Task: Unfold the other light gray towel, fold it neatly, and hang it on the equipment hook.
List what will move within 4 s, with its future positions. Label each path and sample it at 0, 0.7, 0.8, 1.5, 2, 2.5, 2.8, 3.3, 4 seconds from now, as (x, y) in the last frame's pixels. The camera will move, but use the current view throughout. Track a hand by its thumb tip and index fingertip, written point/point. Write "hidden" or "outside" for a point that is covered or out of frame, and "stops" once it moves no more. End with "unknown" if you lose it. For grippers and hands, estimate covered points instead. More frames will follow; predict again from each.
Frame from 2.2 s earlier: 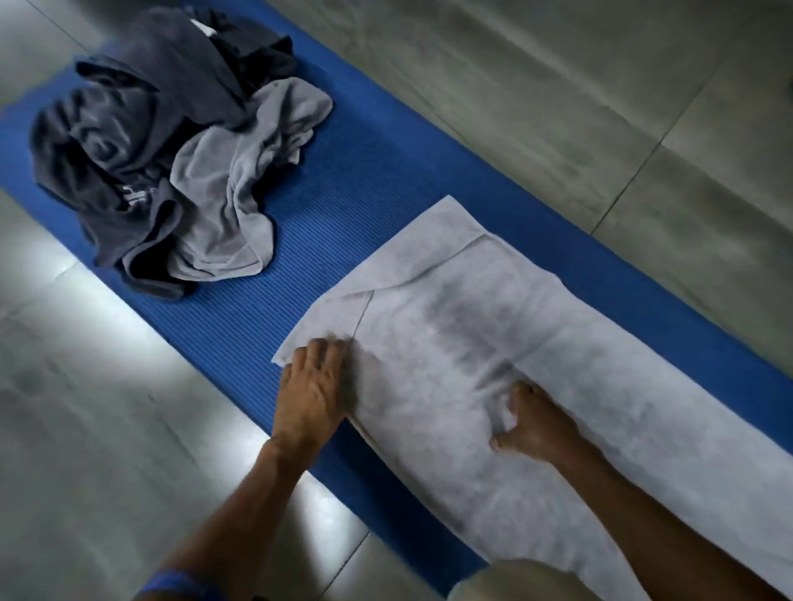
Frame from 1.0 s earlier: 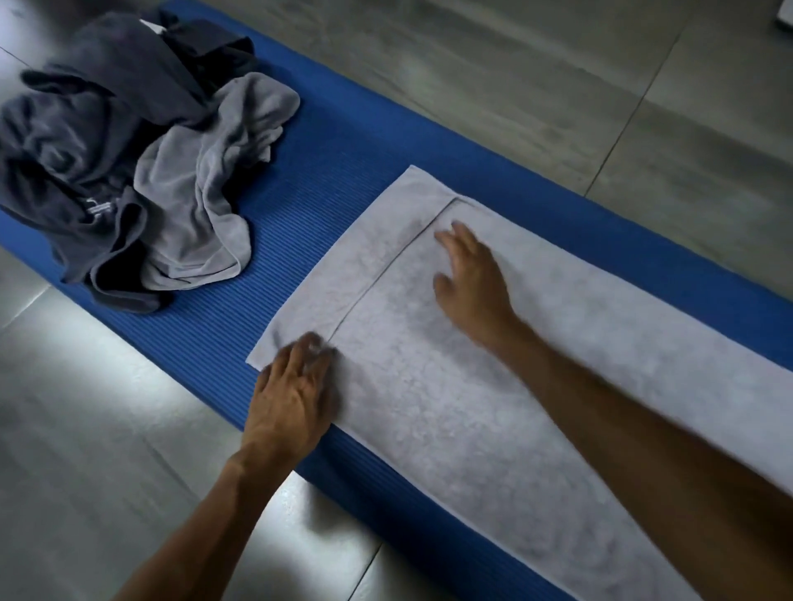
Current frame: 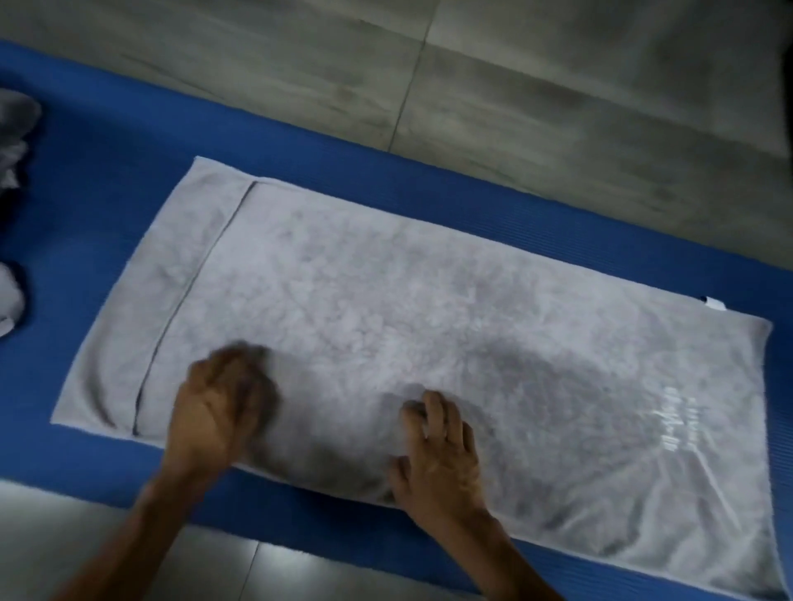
light gray towel with white logo: (428, 366) (453, 361) (459, 373) (502, 383) (541, 408) (575, 414) (574, 412) (536, 405) (456, 388)
left hand: (262, 381)/(260, 362) (112, 366)/(94, 369) (133, 362)/(112, 364) (327, 497)/(344, 447) (426, 513)/(460, 489) (506, 523)/(516, 498) (342, 469)/(326, 438) (295, 466)/(283, 471) (198, 471)/(186, 454)
right hand: (395, 467)/(406, 419) (395, 474)/(407, 417) (397, 458)/(410, 419) (373, 294)/(389, 278) (462, 304)/(475, 271) (543, 340)/(562, 313) (396, 330)/(398, 336) (331, 310)/(341, 323) (358, 253)/(361, 225)

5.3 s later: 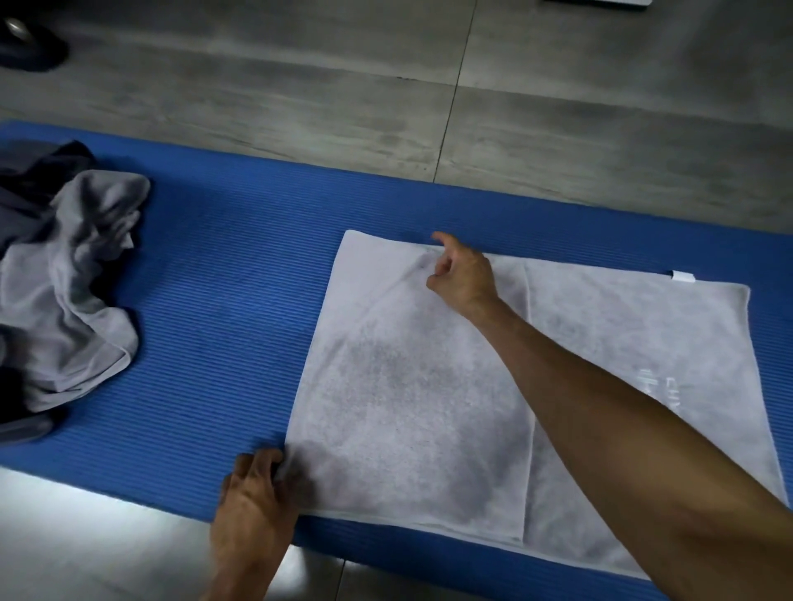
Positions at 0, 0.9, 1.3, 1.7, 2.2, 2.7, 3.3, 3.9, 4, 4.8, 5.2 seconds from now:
light gray towel with white logo: (527, 397) (525, 396) (522, 398) (529, 402) (561, 402) (568, 402) (455, 383) (435, 385) stops
left hand: (297, 475)/(283, 463) (295, 482)/(284, 450) (524, 571)/(500, 518) (541, 561)/(537, 554) (685, 574)/(693, 554) (383, 488)/(364, 497) (231, 464)/(226, 454) (527, 598)/(521, 540) (526, 577)/(522, 542) (547, 583)/(536, 543) (570, 600)/(571, 549)
right hand: (427, 280)/(434, 237) (476, 271)/(494, 230) (525, 328)/(531, 308) (518, 314)/(524, 287) (666, 339)/(676, 314) (382, 363)/(403, 372) (317, 363)/(315, 364) (584, 367)/(587, 353) (577, 353)/(579, 336) (552, 290)/(550, 287) (570, 280)/(581, 260)

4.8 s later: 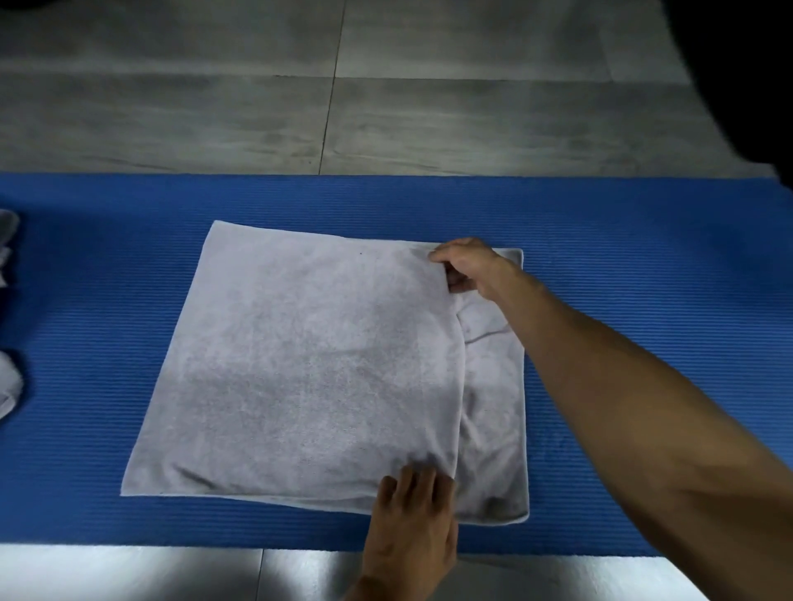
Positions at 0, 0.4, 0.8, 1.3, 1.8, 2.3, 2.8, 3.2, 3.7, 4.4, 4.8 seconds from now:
light gray towel with white logo: (341, 368) (340, 365) (350, 369) (357, 371) (359, 368) (378, 364) stops
left hand: (446, 525)/(436, 492) (462, 534)/(462, 489) (496, 561)/(499, 528) (518, 538)/(524, 549) (514, 537)/(524, 545) (501, 538)/(514, 513) (353, 459)/(343, 411) (338, 367)/(334, 334) (299, 256)/(283, 231) (250, 437)/(244, 397) (222, 450)/(187, 412)
right hand: (429, 259)/(430, 256) (445, 247)/(451, 226) (478, 254)/(468, 242) (505, 248)/(505, 249) (505, 261)/(496, 245) (514, 269)/(513, 251) (434, 305)/(440, 263) (395, 340)/(408, 314) (385, 339)/(407, 305) (383, 344)/(404, 309) (471, 421)/(500, 378)

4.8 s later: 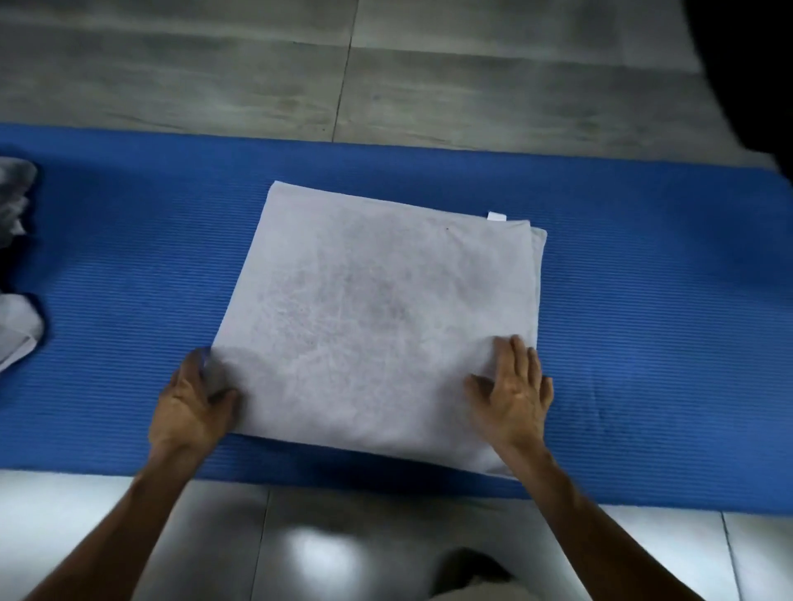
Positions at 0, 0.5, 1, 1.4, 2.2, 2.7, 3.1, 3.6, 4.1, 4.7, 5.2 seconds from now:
light gray towel with white logo: (387, 328) (384, 329) (386, 364) (389, 316) (392, 313) (394, 379) (392, 381) (393, 379) (392, 378) (391, 354) (397, 355)
left hand: (235, 395)/(202, 359) (221, 402)/(207, 407) (185, 445)/(194, 451) (231, 308)/(249, 314) (259, 390)/(281, 343) (261, 411)/(278, 394) (249, 368)/(267, 334) (234, 355)/(231, 349) (232, 343)/(227, 334) (242, 288)/(237, 281) (264, 398)/(259, 361)
right hand: (469, 378)/(499, 341) (499, 428)/(500, 432) (555, 445)/(544, 463) (555, 321)/(514, 319) (513, 388)/(500, 379) (528, 474)/(515, 461) (522, 379)/(523, 368) (530, 370)/(534, 359) (550, 374)/(566, 365) (537, 304)/(540, 304) (485, 351)/(489, 323)

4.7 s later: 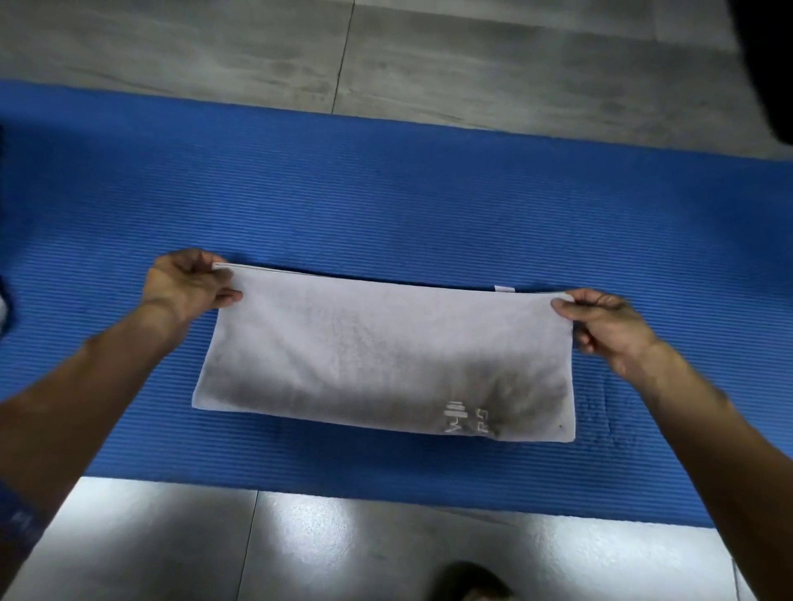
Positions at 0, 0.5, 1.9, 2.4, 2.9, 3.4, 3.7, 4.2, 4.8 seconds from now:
light gray towel with white logo: (390, 353) (397, 354) (491, 369) (490, 365) (481, 370) (435, 306) hidden hidden hidden
left hand: (227, 276)/(221, 270) (251, 398)/(246, 356) (419, 403)/(417, 364) (433, 418)/(436, 361) (425, 413)/(450, 376) (413, 218)/(471, 185) unknown
right hand: (551, 306)/(554, 305) (492, 355)/(497, 323) (561, 358)/(564, 316) (559, 343)/(580, 302) (498, 369)/(507, 333) (498, 293)/(487, 230) unknown

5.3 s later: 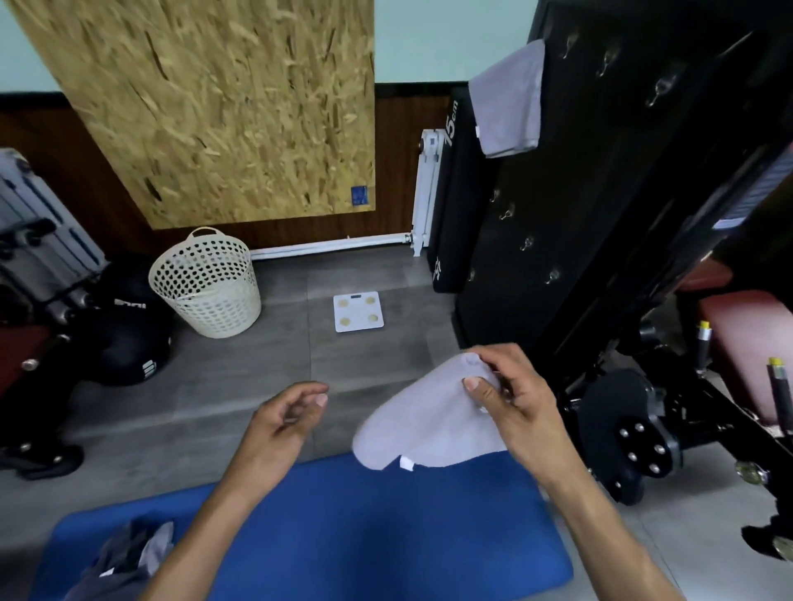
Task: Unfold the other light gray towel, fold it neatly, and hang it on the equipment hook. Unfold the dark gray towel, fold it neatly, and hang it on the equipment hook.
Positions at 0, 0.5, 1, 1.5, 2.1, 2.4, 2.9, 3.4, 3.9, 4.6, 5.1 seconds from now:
light gray towel with white logo: (434, 418) (443, 300) (448, 204) (496, 157) (523, 140) (536, 146) (531, 161) (549, 157) (549, 157) hidden hidden
left hand: (327, 397)/(333, 391) (365, 253)/(370, 246) (411, 143)/(419, 136) (465, 87)/(473, 79) (538, 50)/(555, 37) (549, 54)/(558, 44) (553, 60)/(562, 51) (513, 83)/(524, 81) (462, 192)/(483, 189) (351, 521)/(366, 572) outside
right hand: (468, 379)/(461, 357) (465, 219)/(471, 211) (473, 121)/(475, 120) (520, 70)/(522, 70) (555, 43)/(555, 45) (563, 38)/(566, 38) (562, 69)/(569, 58) (530, 111)/(552, 96) (428, 223)/(440, 239) (313, 400)/(308, 454) outside

